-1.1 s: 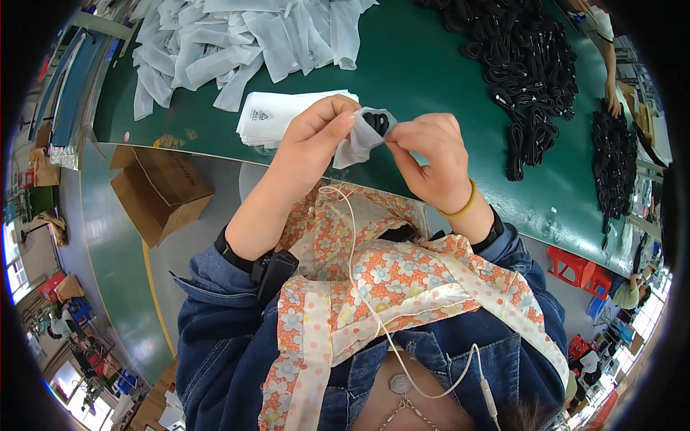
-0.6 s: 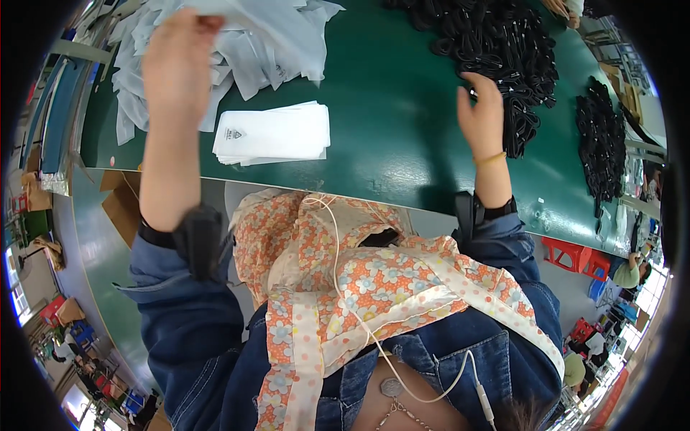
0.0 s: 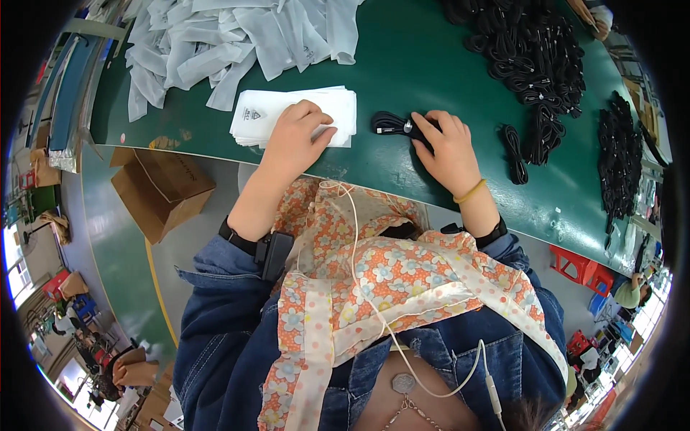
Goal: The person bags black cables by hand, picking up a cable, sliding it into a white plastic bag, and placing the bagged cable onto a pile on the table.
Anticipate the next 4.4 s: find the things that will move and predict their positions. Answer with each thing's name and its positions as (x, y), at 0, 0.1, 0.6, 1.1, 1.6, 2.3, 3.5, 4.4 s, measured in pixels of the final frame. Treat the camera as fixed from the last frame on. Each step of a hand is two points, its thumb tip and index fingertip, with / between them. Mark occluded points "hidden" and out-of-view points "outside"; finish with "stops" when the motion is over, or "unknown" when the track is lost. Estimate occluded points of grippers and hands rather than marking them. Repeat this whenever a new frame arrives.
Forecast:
coiled black cable: (408, 127) (408, 128) (376, 124) (362, 132) (374, 130) hidden hidden hidden
white plastic bag: (285, 112) (285, 112) (283, 117) (282, 118) (304, 97) (384, 70) (239, 42) (239, 42)
coiled black cable: (514, 154) (514, 154) (514, 154) (514, 154) (514, 154) (514, 154) (384, 127) (379, 137)
white plastic bag: hidden hidden hidden hidden (271, 119) (271, 119) (285, 115) (287, 114)
left hand: (331, 127)/(327, 122) (329, 126)/(325, 122) (325, 122)/(322, 119) (331, 123)/(327, 120) (337, 130)/(334, 124) (322, 24)/(334, 28) (333, 121)/(328, 121) (337, 127)/(332, 124)
right hand: (420, 141)/(418, 116) (421, 144)/(419, 119) (388, 143)/(389, 117) (378, 152)/(372, 127) (384, 148)/(377, 119) (477, 114)/(489, 84) (404, 148)/(404, 122) (397, 152)/(393, 126)

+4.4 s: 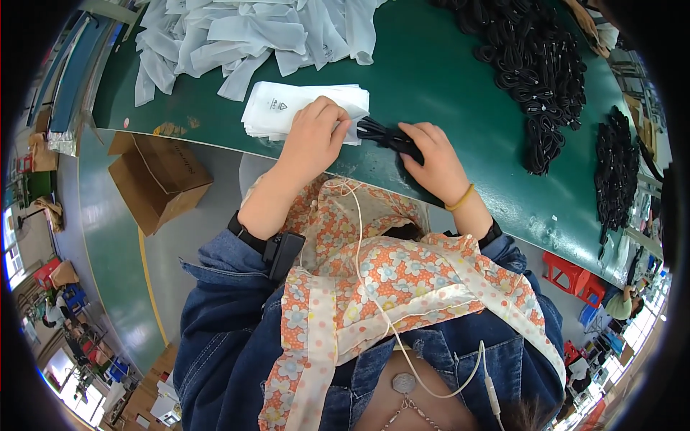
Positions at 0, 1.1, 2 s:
coiled black cable: (388, 137) (425, 122) (415, 136)
white plastic bag: (299, 109) (360, 85) (402, 152)
left hand: (347, 125)/(341, 122) (393, 124)/(387, 117) (381, 116)/(387, 123)
right hand: (403, 154)/(400, 128) (409, 134)/(419, 104) (420, 156)/(423, 147)

